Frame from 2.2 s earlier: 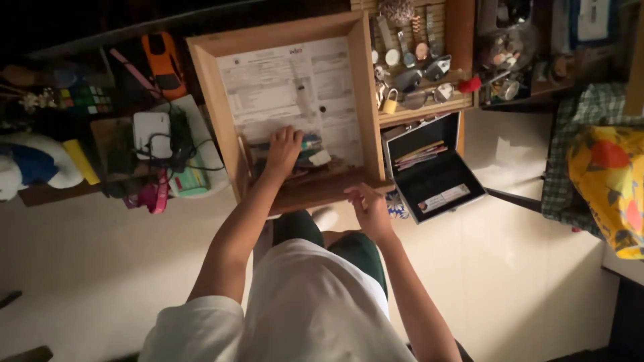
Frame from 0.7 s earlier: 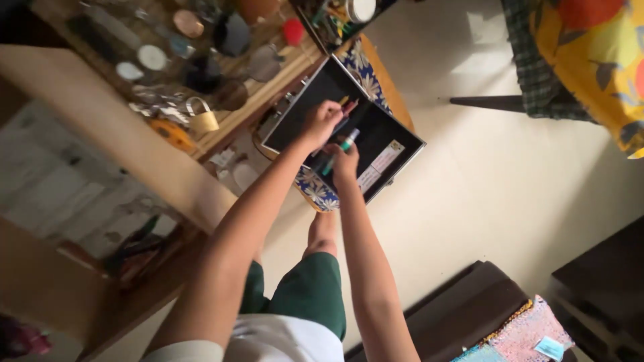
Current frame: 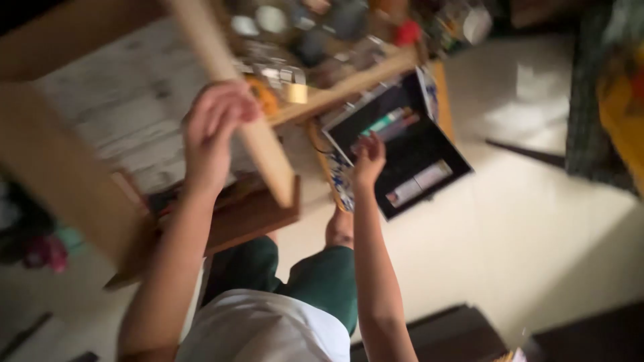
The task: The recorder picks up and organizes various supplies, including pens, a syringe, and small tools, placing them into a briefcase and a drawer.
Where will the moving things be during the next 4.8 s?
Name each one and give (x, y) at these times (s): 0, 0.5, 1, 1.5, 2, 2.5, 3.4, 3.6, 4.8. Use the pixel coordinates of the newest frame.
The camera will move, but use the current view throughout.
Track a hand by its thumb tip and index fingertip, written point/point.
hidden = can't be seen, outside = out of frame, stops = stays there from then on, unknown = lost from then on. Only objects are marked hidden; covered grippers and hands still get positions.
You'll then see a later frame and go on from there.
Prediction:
capped plastic syringe: hidden (175, 95) (163, 144) (104, 241) (69, 278) (28, 323) outside outside outside
left hand: (237, 104)/(243, 88) (193, 114)/(176, 109) (145, 157)/(162, 130) (88, 246)/(82, 238) (145, 278)/(142, 268) outside outside outside outside
right hand: (361, 141)/(370, 131) (222, 133)/(200, 115) (192, 156)/(178, 142) (213, 134)/(196, 122) (178, 104)/(174, 102) (118, 197)/(112, 183) (80, 323)/(76, 296) (54, 359)/(51, 328) outside

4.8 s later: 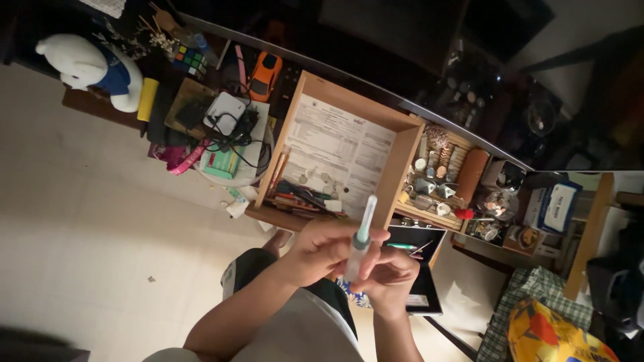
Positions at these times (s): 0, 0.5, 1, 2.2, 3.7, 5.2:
capped plastic syringe: (361, 240) (362, 259) (347, 196) hidden (254, 157) hidden
handful of coins: (321, 181) (321, 181) (321, 181) (321, 181) (341, 188) hidden
left hand: (346, 251)/(380, 233) (344, 263)/(385, 257) (351, 221)/(344, 181) (257, 162)/(260, 155) (325, 185)/(333, 183) (337, 198)/(341, 195)
right hand: (348, 283)/(367, 271) (347, 299)/(368, 278) (357, 243)/(342, 229) (350, 199)/(349, 193) (371, 199)/(366, 194) (352, 196)/(356, 183)

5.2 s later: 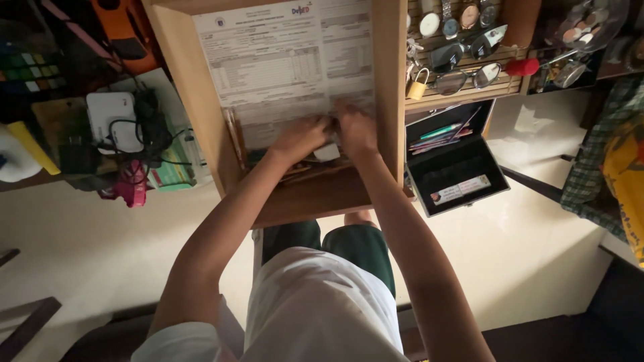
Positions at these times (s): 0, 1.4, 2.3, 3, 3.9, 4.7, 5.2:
handful of coins: hidden (580, 134) (539, 140) hidden hidden hidden hidden
small white block: (327, 153) (327, 153) (327, 153) (317, 157) (191, 150) (191, 114) (191, 99)
left hand: (323, 137)/(327, 130) (567, 131)/(554, 121) (533, 129)/(542, 117) (269, 161)/(273, 144) (197, 156)/(162, 135) (202, 80)/(201, 83) (190, 123)/(179, 99)
right hand: (342, 125)/(340, 105) (588, 73)/(602, 66) (586, 95)/(593, 79) (330, 154)/(320, 148) (254, 159)/(241, 130) (291, 138)/(283, 129) (290, 166)/(284, 145)

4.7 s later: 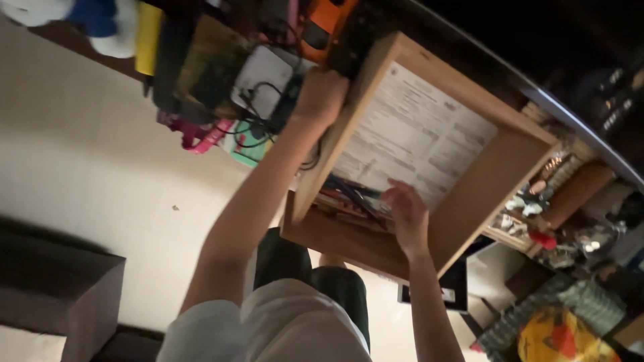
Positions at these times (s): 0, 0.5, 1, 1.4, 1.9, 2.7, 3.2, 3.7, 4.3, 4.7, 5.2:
small white block: (341, 131) (327, 111) stops
thin dark blue pen: hidden hidden hidden (402, 168) (402, 177) (381, 177) (377, 188) (372, 203) stops
metal cuticle nipper: hidden hidden hidden hidden hidden (315, 152) (332, 174) (458, 323) outside outside outside
small translucent plastic cap: hidden hidden hidden hidden hidden hidden hidden (521, 322) outside outside outside
left hand: (338, 98)/(335, 98) (350, 142)/(368, 124) (348, 190)/(359, 180) (368, 198)/(370, 197) (362, 193)/(360, 194) (307, 166)/(306, 166) (302, 190)/(299, 191) (407, 316)/(411, 328) outside outside outside
right hand: (393, 197)/(389, 184) (353, 208)/(361, 188) (365, 199)/(363, 189) (403, 200)/(405, 187) (402, 202)/(402, 197) (388, 201)/(389, 192) (384, 215)/(383, 197) (524, 338)/(515, 299) outside outside outside

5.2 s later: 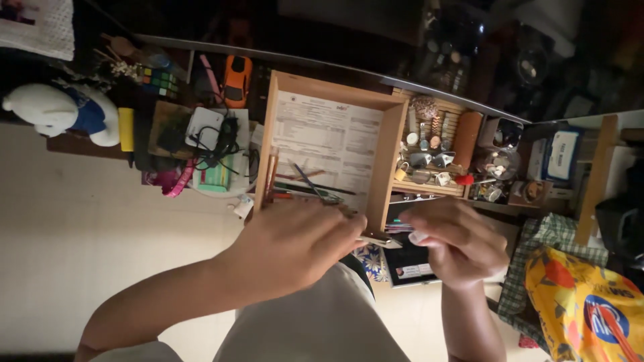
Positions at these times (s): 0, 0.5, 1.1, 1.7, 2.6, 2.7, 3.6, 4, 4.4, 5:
metal cuticle nipper: (370, 238) (364, 254) (361, 251) (376, 292) (367, 305) (366, 305) (365, 306) (361, 268) (354, 259) (345, 253)
small translucent plastic cap: (419, 237) (441, 274) (439, 280) (455, 280) (459, 296) (459, 295) (466, 318) (428, 253) (410, 245) (391, 248)
left hand: (362, 252)/(352, 231) (357, 258)/(361, 247) (349, 267)/(362, 247) (370, 309)/(360, 286) (347, 306)/(330, 304) (346, 311)/(327, 303) (368, 340)/(373, 332) (366, 299)/(366, 290) (353, 279)/(356, 261) (330, 244)/(332, 224)
right hand: (421, 227)/(417, 221) (427, 263)/(427, 260) (432, 286)/(423, 268) (441, 284)/(441, 272) (451, 305)/(441, 291) (451, 304)/(440, 291) (454, 326)/(458, 305) (429, 255)/(418, 243) (435, 231)/(419, 227) (403, 237)/(397, 224)

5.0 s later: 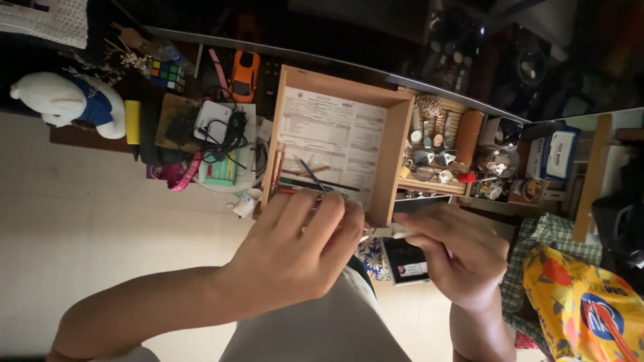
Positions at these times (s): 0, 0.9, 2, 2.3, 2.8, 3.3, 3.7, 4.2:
metal cuticle nipper: (360, 236) (377, 243) (351, 236) (340, 194) (312, 187) (309, 195) (250, 175) hidden
small translucent plastic cap: (402, 234) (398, 241) (387, 240) (369, 214) (349, 184) hidden hidden hidden
left hand: (345, 228)/(347, 208) (357, 238)/(353, 217) (365, 256)/(364, 245) (313, 197)/(327, 167) (315, 210)/(273, 124) (314, 201)/(309, 186) (252, 182)/(243, 174) (257, 168)/(239, 157)
right hand: (414, 223)/(408, 211) (405, 247)/(406, 225) (387, 228)/(383, 221) (354, 189)/(353, 184) (343, 189)/(342, 178) (321, 191)/(317, 183) (325, 191)/(328, 157) (341, 203)/(340, 185)

